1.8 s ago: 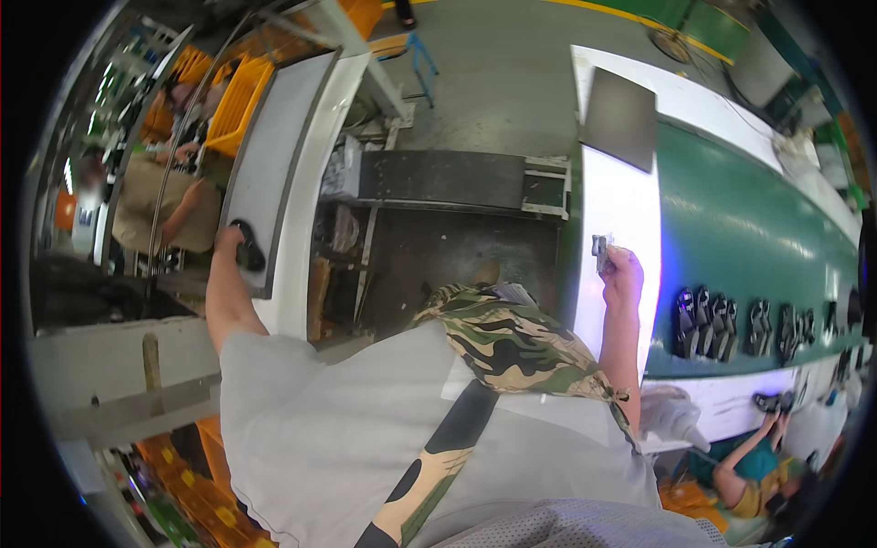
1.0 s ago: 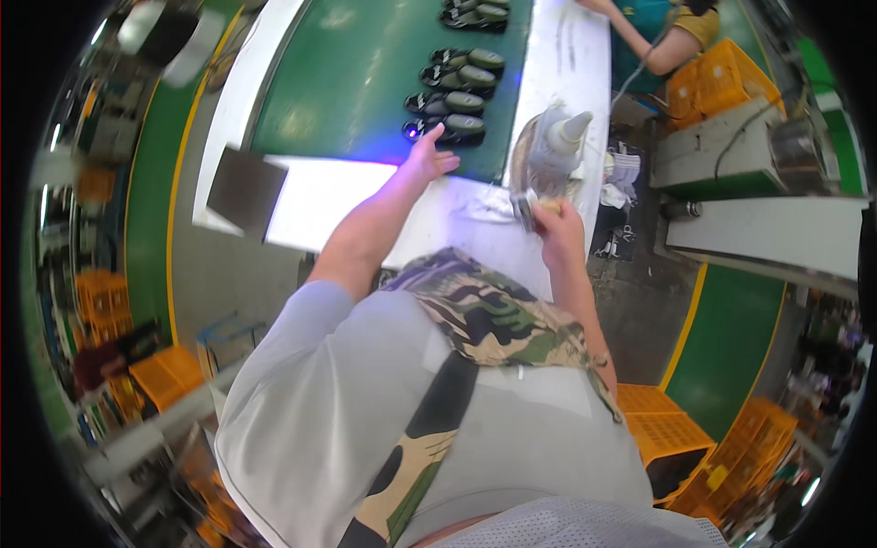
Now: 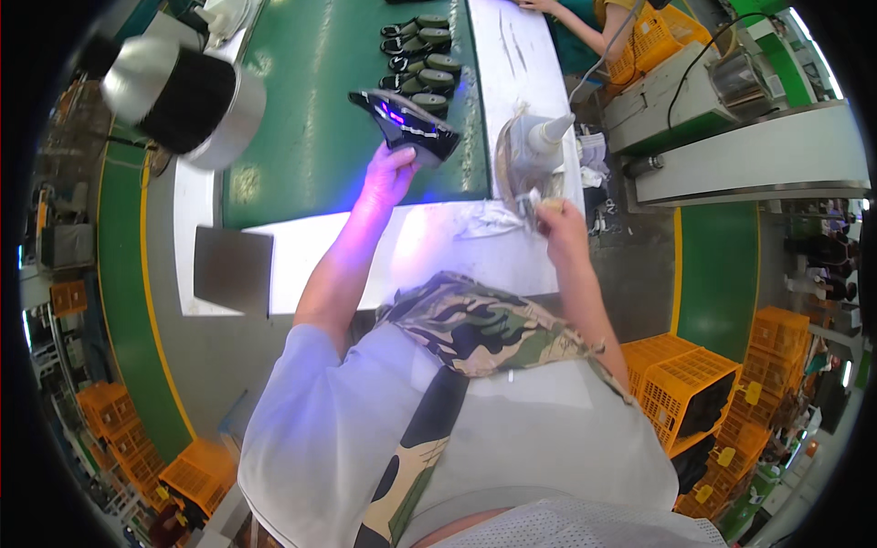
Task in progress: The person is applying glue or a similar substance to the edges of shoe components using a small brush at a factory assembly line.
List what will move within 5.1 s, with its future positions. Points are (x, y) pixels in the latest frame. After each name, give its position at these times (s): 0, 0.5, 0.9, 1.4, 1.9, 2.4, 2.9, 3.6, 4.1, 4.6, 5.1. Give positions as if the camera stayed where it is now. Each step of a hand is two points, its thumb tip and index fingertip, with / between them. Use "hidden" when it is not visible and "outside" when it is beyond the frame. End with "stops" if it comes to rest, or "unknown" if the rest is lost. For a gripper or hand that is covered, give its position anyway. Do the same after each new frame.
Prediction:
small glue brush with wooden handle: (532, 208) (458, 155) (434, 163) (425, 167) (400, 179) (393, 258) (376, 295) (323, 369) (327, 355) (431, 195) (548, 191)
glossy black shoe on green last: (407, 125) (379, 210) (400, 247) (409, 222) (408, 261) (391, 296) (336, 353) (308, 451) outside hidden hidden
left hand: (411, 152)/(414, 125) (411, 222)/(395, 179) (403, 222)/(390, 195) (410, 240)/(399, 201) (415, 284)/(404, 249) (398, 300)/(388, 272) (339, 344)/(329, 324) (324, 413)/(300, 418) outside (322, 485)/(315, 497) (417, 119)/(408, 145)
right hand: (539, 206)/(544, 204) (462, 155)/(472, 145) (433, 167)/(441, 156) (427, 170)/(435, 155) (404, 181)/(415, 166) (397, 256)/(399, 241) (383, 301)/(382, 288) (317, 370)/(312, 357) (323, 354)/(318, 342) (435, 187)/(442, 180) (551, 187)/(556, 188)

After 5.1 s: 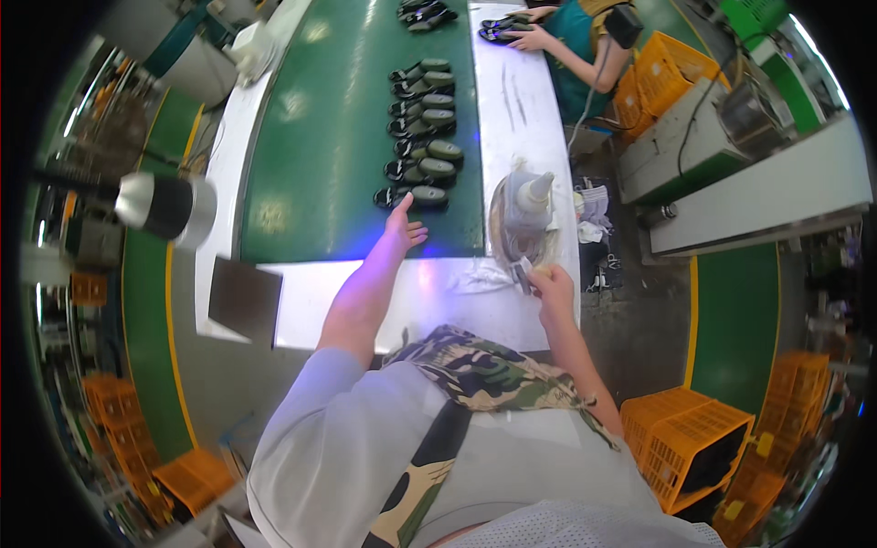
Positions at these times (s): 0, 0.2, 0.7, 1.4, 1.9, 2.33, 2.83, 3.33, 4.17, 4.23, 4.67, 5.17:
small glue brush with wooden handle: (525, 275) (549, 290) (541, 250) (531, 243) (534, 244) (472, 221) (435, 235) (401, 206) (390, 296) (382, 293) (339, 326) (287, 374)
glossy black shoe on green last: (412, 199) (409, 203) (380, 194) (368, 238) (396, 256) (409, 283) (400, 280) (387, 290) (341, 330) (333, 336) (288, 393) (250, 486)
left hand: (409, 195)/(405, 217) (415, 179)/(419, 186) (367, 209)/(382, 192) (376, 247)/(371, 222) (424, 259)/(411, 218) (417, 254)/(414, 237) (402, 270)/(399, 240) (397, 324)/(395, 277) (338, 328)/(340, 308) (330, 335)/(331, 314) (305, 384)/(288, 369) (272, 463)/(246, 461)
right hand: (528, 272)/(534, 272) (551, 286)/(557, 285) (541, 252)/(546, 251) (538, 247)/(539, 246) (535, 246)/(542, 245) (471, 223)/(481, 213) (434, 239)/(441, 225) (406, 212)/(415, 199) (396, 297)/(395, 282) (386, 294)/(388, 280) (335, 326)/(339, 314) (281, 369)/(281, 360)

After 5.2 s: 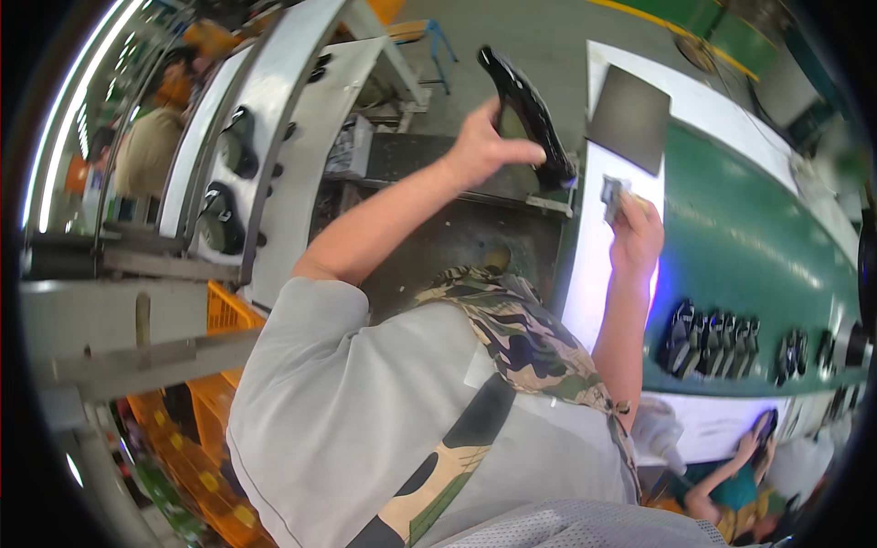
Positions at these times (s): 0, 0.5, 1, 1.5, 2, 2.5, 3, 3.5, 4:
small glue brush with wooden handle: (615, 197) (647, 272) (659, 367) (600, 438) (651, 432) (712, 364) (719, 356) (739, 360) (713, 337)
glossy black shoe on green last: (529, 119) (244, 76) hidden hidden hidden hidden hidden hidden hidden
glossy black shoe on green last: (677, 337) (677, 337) (677, 337) (686, 325) (714, 338) (696, 322) (689, 322) (688, 324) (679, 313)
left hand: (542, 154)/(534, 110) (240, 66)/(233, 58) (664, 282)/(647, 277) (698, 340)/(689, 334) (705, 335)/(709, 338) (690, 326)/(718, 323) (684, 323)/(713, 321) (659, 318)/(682, 312) (659, 314)/(672, 309)
right hand: (625, 196)/(629, 194) (656, 269)/(656, 269) (663, 373)/(660, 376) (605, 448)/(600, 450) (653, 434)/(650, 436) (713, 365)/(714, 372) (719, 358)/(723, 361) (736, 363)/(738, 374) (709, 342)/(716, 354)

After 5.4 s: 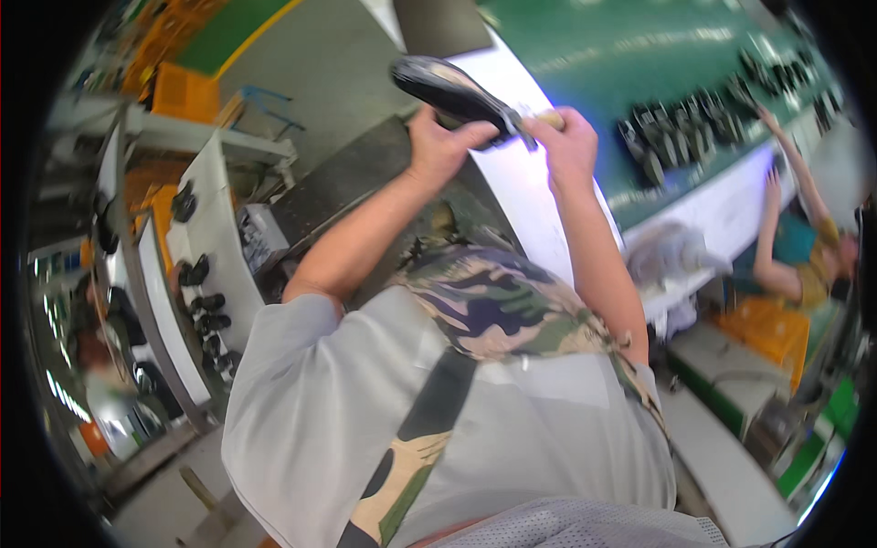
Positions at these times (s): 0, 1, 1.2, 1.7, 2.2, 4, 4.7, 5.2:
small glue brush with wooden handle: (532, 126) (450, 110) (446, 120) (437, 129) (576, 180) (672, 271) (614, 148) (574, 90)
glossy black shoe on green last: (454, 99) (85, 181) (102, 176) (101, 285) hidden hidden hidden hidden
glossy black shoe on green last: (640, 152) (640, 152) (640, 152) (640, 152) (640, 152) (621, 152) (551, 155) (509, 125)
left hand: (490, 129)/(474, 103) (78, 165)/(69, 178) (102, 149)/(92, 156) (94, 263)/(91, 264) (340, 23)/(336, 28) (640, 188)/(660, 161) (566, 144)/(588, 120) (486, 152)/(509, 115)
right hand: (528, 122)/(538, 122) (453, 104)/(462, 99) (449, 112)/(459, 107) (446, 124)/(451, 118) (582, 174)/(587, 179) (672, 272)/(673, 277) (616, 149)/(626, 148) (575, 94)/(586, 89)

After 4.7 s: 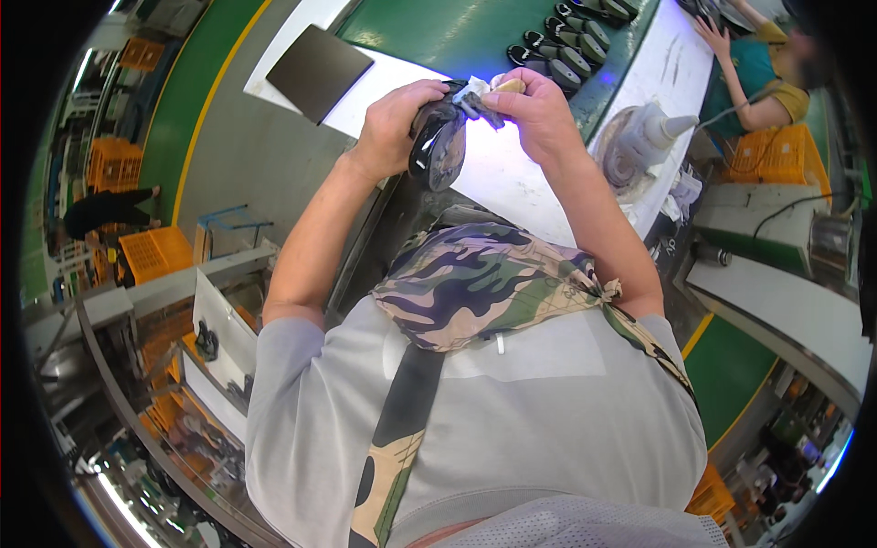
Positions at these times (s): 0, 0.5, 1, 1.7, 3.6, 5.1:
small glue brush with wooden handle: (486, 97) (409, 77) (354, 97) (355, 140) (364, 131) (631, 126)
glossy black shoe on green last: (438, 142) (393, 138) (349, 159) (313, 169) hidden hidden
left hand: (443, 125)/(441, 93) (388, 177)/(387, 132) (357, 180)/(363, 152) (308, 170)/(316, 155) (60, 323)/(56, 321) (541, 94)/(544, 63)
right hand: (488, 97)/(499, 89) (411, 81)/(420, 67) (357, 98)/(367, 86) (358, 142)/(362, 127) (364, 124)/(374, 119) (636, 124)/(641, 127)

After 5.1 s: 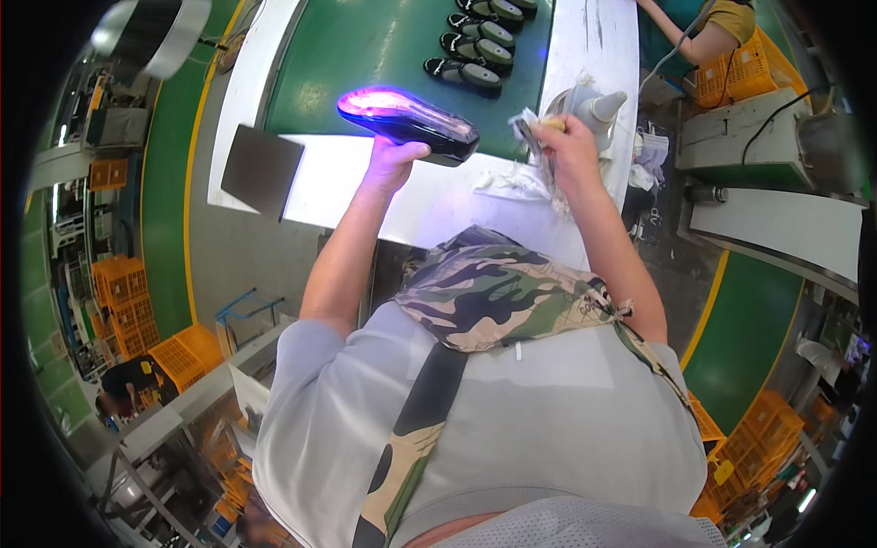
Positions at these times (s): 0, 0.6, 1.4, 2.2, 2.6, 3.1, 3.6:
small glue brush with wooden handle: (532, 130) (381, 165) (253, 225) (317, 212) (347, 175) (336, 193) (279, 268)
glossy black shoe on green last: (408, 123) (357, 227) (309, 262) (299, 217) (303, 201) (280, 235) (262, 314)
left hand: (426, 147)/(422, 111) (362, 220)/(340, 196) (316, 298)/(308, 263) (294, 233)/(299, 209) (289, 216)/(296, 189) (287, 244)/(278, 224) (275, 324)/(255, 317)
right hand: (535, 127)/(543, 126) (381, 163)/(389, 150) (256, 227)/(256, 213) (325, 213)/(326, 198) (349, 179)/(358, 166) (334, 193)/(341, 180) (272, 265)/(273, 255)

